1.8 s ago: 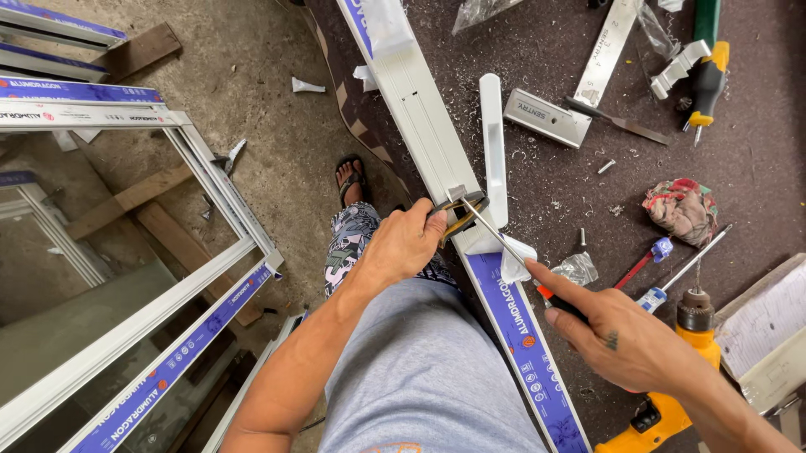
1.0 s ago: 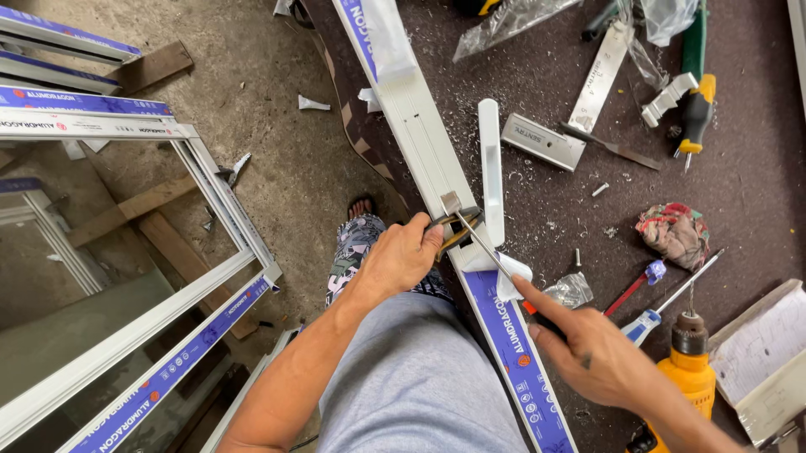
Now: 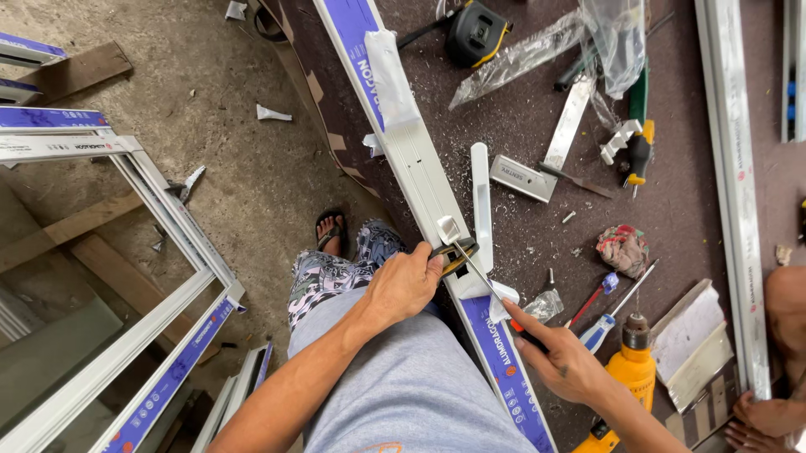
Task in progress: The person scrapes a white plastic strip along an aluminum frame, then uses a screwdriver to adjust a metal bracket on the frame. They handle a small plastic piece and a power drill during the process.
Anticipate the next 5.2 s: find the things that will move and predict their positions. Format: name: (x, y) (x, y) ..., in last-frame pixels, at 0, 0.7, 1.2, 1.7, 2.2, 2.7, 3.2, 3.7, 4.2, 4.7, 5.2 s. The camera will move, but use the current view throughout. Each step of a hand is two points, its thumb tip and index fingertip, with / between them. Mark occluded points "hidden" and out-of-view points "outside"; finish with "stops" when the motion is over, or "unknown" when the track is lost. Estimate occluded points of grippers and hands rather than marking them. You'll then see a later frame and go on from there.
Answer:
orange and black screwdriver: (510, 317) (512, 313) (507, 309) (497, 299) (511, 301) (524, 293) (500, 287) (514, 290) (517, 289) (513, 297) (495, 291)
yellow and black pliers: (452, 255) (453, 249) (455, 244) (453, 243) (453, 239) (449, 236) (446, 230) (445, 230) (443, 229) stops
small curled white strip: (447, 228) (447, 222) (444, 210) (441, 211) (446, 211) (448, 210) (444, 197) (446, 200) (445, 198) (449, 196) (434, 189)
left hand: (441, 257)/(427, 266) (439, 248)/(426, 257) (442, 243)/(423, 252) (442, 241)/(425, 251) (440, 236)/(423, 248) (438, 233)/(420, 244) (439, 227)/(420, 233) (435, 225)/(419, 232) (435, 224)/(419, 233) (433, 222)/(419, 227) (429, 224)/(416, 222)
right hand: (519, 342)/(506, 298) (524, 346)/(513, 297) (517, 340)/(503, 288) (499, 325)/(490, 280) (516, 330)/(504, 278) (538, 323)/(514, 275) (502, 315)/(497, 268) (525, 321)/(507, 270) (530, 312)/(511, 268) (524, 322)/(503, 268) (500, 318)/(490, 268)

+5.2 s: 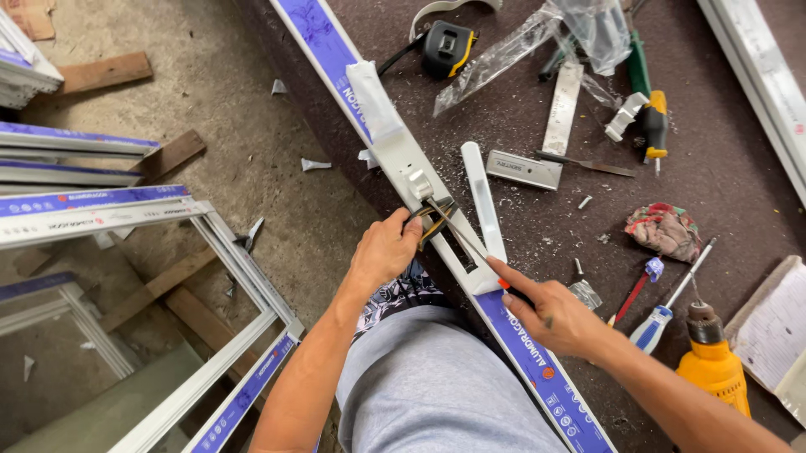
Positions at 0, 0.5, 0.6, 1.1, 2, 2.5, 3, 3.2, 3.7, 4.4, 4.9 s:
orange and black screwdriver: (496, 274) (495, 262) (495, 260) (489, 263) (491, 264) (490, 262) (492, 264) (487, 265) (488, 267) (491, 262) (499, 245)
yellow and black pliers: (432, 220) (427, 210) (427, 209) (429, 209) (424, 210) (428, 207) (426, 205) (425, 206) (425, 204) stops
small curled white strip: (419, 185) (424, 171) (421, 171) (416, 174) (409, 175) (417, 172) stops
left hand: (420, 218)/(413, 220) (416, 208)/(403, 216) (415, 208)/(403, 218) (413, 210)/(404, 218) (413, 205)/(401, 215) (414, 205)/(404, 213) (412, 203)/(401, 214) (411, 203)/(402, 211) (411, 200)/(400, 211) stops
right hand: (503, 300)/(489, 253) (498, 286)/(489, 235) (508, 290)/(493, 241) (499, 290)/(485, 241) (502, 287)/(486, 240) (496, 282)/(481, 233) (499, 288)/(485, 242) (492, 287)/(479, 239) (495, 288)/(481, 238) (494, 282)/(482, 232) (508, 268)/(488, 227)

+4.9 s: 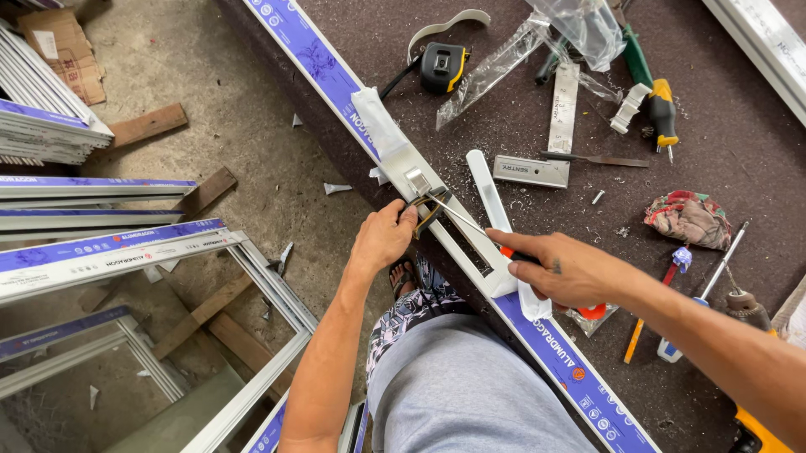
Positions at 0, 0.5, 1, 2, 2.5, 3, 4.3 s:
orange and black screwdriver: (501, 247) (499, 246) (493, 259) (486, 262) (485, 260) (481, 261) (499, 234)
small curled white strip: (417, 181) (415, 182) (414, 178) (410, 178) (410, 171) (410, 172) (425, 160)
right hand: (510, 268)/(490, 231) (512, 267)/(491, 232) (507, 279)/(487, 240) (497, 283)/(479, 239) (491, 278)/(475, 228) (489, 280)/(475, 238) (494, 271)/(483, 228)

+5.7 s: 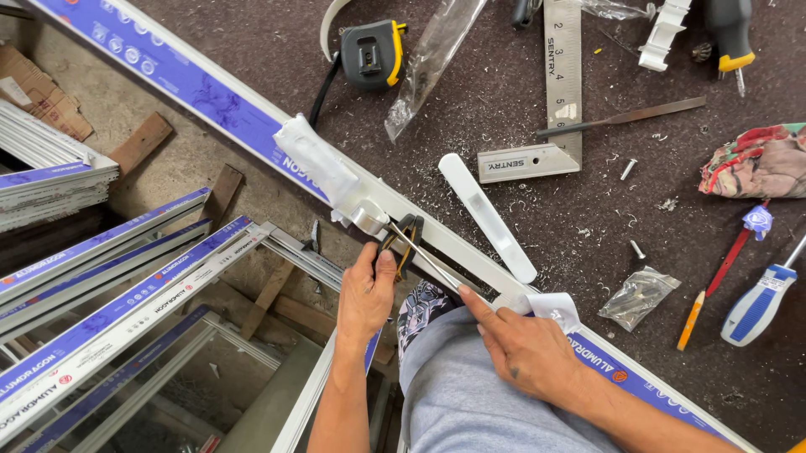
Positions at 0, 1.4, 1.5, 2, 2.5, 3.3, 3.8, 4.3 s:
orange and black screwdriver: (461, 291) (687, 216) stops
yellow and black pliers: (399, 245) (583, 257) stops
small curled white strip: (369, 218) (362, 222) (366, 220) (377, 219) (375, 234) (358, 203) (349, 205) (356, 211)
left hand: (391, 250)/(384, 265) (380, 245)/(346, 217) (383, 243)/(351, 218) (389, 232)/(362, 226) (384, 247)/(362, 229) (367, 222)/(342, 195) (372, 225)/(339, 196) (376, 236)/(355, 208)
right hand: (484, 334)/(463, 280) (522, 347)/(542, 311) (522, 347)/(541, 312) (518, 334)/(536, 298) (516, 337)/(534, 302) (521, 342)/(538, 309) (515, 341)/(532, 309) (515, 338)/(535, 303)

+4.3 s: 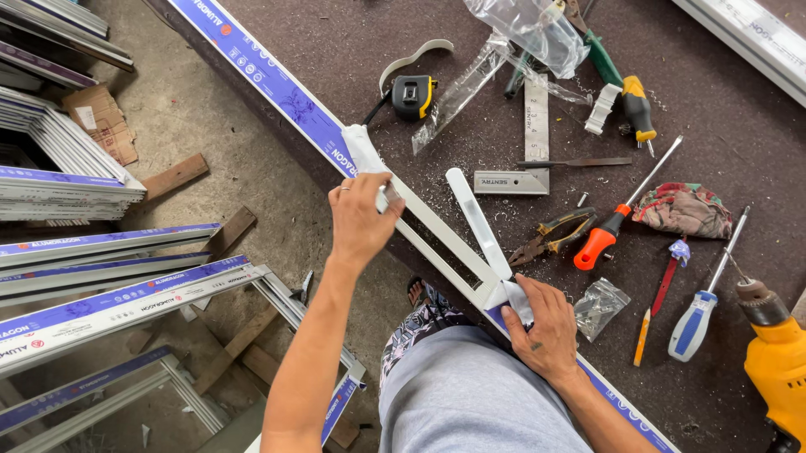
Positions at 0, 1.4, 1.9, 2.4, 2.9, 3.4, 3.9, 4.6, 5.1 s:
small curled white strip: (385, 195) (448, 148) stops
yellow power drill: (777, 369) (777, 369) (784, 363) (752, 358) (745, 370) (746, 404) outside outside outside
aluminum frame with blue film: (436, 247) (436, 247) (436, 247) (436, 247) (436, 247) (436, 247) (449, 259) (487, 293) (510, 283)
left hand: (402, 204)/(390, 180) (488, 302)/(497, 283) (455, 320)/(464, 310) (465, 349)/(472, 337) (406, 338)/(410, 318) (511, 361)/(547, 345) (513, 360)/(582, 333) (548, 376)/(628, 365) (600, 413)/(711, 423)
right hand: (505, 309)/(521, 276) (517, 308)/(542, 284) (731, 437)/outside (712, 434)/(738, 442) (712, 444)/(723, 437) outside outside outside outside

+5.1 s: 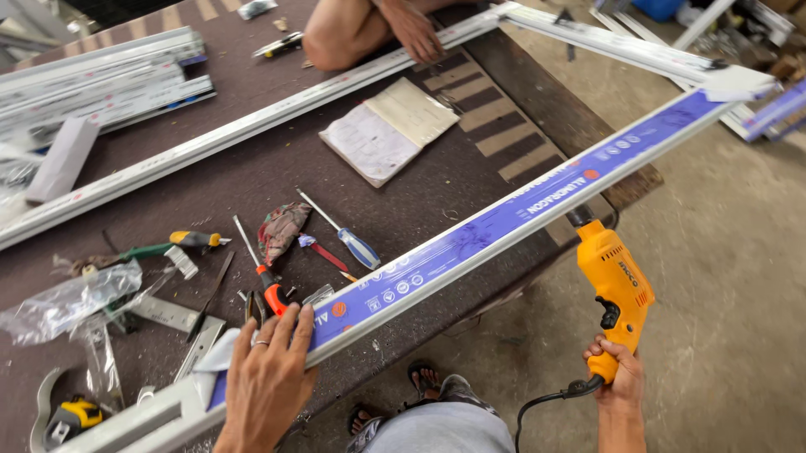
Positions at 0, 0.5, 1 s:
yellow power drill: (612, 268) (500, 176) hidden
aluminum frame with blue film: (136, 432) (23, 390) outside
left hand: (307, 371)/(305, 305) (268, 324)/(247, 293) (245, 296)/(204, 293)
right hand: (606, 343)/(613, 325) (548, 235)/(546, 224) unknown

